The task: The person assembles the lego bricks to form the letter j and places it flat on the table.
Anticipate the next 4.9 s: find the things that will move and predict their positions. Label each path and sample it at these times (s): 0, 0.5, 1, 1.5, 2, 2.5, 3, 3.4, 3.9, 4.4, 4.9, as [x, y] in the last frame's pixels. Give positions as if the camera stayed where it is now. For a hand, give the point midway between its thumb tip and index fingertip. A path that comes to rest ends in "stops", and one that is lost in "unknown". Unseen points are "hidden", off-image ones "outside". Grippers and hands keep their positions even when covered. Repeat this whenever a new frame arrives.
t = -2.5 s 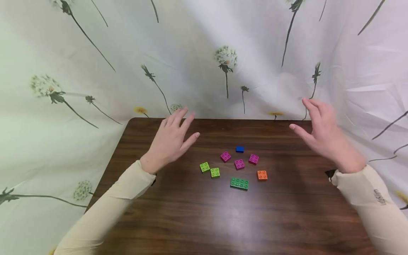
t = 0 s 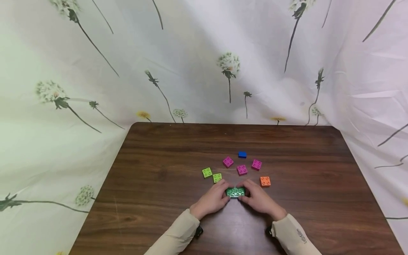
lime green square lego brick: [217, 178] [217, 178] [218, 181] [219, 184] [220, 184] [224, 188] stops
left hand: [223, 192] [213, 180] [213, 181] [213, 184] [215, 184] [218, 189] [220, 191] stops
right hand: [229, 192] [230, 192] [229, 192] [230, 192] [230, 192] [230, 192] [230, 192] [229, 192] [229, 192] [240, 182] [256, 177]

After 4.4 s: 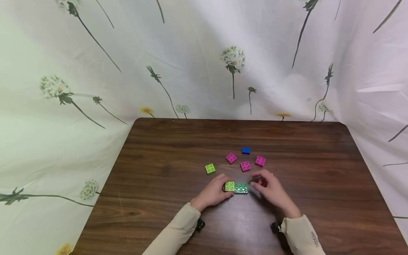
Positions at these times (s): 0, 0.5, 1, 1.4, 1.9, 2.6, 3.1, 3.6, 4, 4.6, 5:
orange square lego brick: [269, 178] [269, 177] [269, 178] [270, 178] [270, 177] [263, 181] [249, 183] stops
right hand: [243, 180] [260, 174] [259, 178] [261, 178] [261, 178] [252, 180] [237, 184] stops

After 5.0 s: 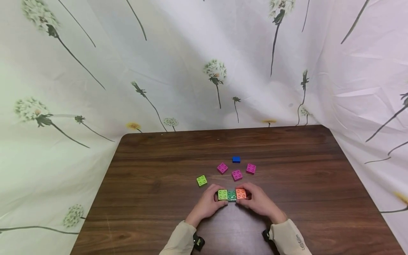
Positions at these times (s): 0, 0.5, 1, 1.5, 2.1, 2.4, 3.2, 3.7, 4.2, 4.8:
lime green square lego brick: [202, 181] [202, 181] [202, 181] [202, 181] [211, 179] [219, 181] [235, 192] [238, 193] stops
left hand: [219, 196] [204, 180] [195, 178] [196, 180] [205, 178] [214, 181] [230, 192] [232, 194] stops

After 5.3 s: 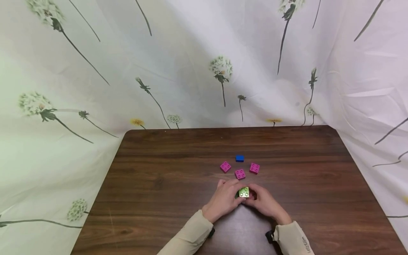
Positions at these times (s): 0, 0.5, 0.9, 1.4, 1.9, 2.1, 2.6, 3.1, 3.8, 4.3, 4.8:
left hand: [237, 192] [238, 192] [238, 193] [238, 192] [227, 191] [224, 193] [222, 194] stops
right hand: [235, 197] [235, 197] [235, 198] [235, 197] [234, 195] [234, 195] [240, 188] [250, 166] [246, 169] [248, 170] [250, 171]

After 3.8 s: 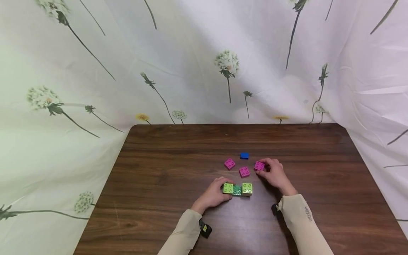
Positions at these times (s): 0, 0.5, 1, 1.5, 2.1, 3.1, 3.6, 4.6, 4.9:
magenta square lego brick: [259, 166] [261, 167] [265, 169] [256, 177] [249, 182] [248, 185] stops
right hand: [251, 166] [252, 168] [255, 169] [246, 177] [238, 184] [237, 186] stops

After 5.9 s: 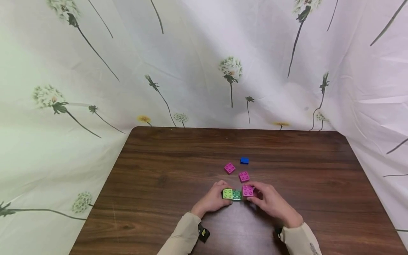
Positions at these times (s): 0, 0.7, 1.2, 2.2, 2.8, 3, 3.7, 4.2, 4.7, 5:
magenta square lego brick: [244, 176] [244, 176] [244, 176] [245, 177] [246, 177] [247, 177] [248, 177] [250, 174] [253, 173] [255, 172]
right hand: [237, 191] [241, 188] [242, 175] [236, 178] [238, 178] [240, 178] [240, 178] [241, 176] [243, 174] [244, 173]

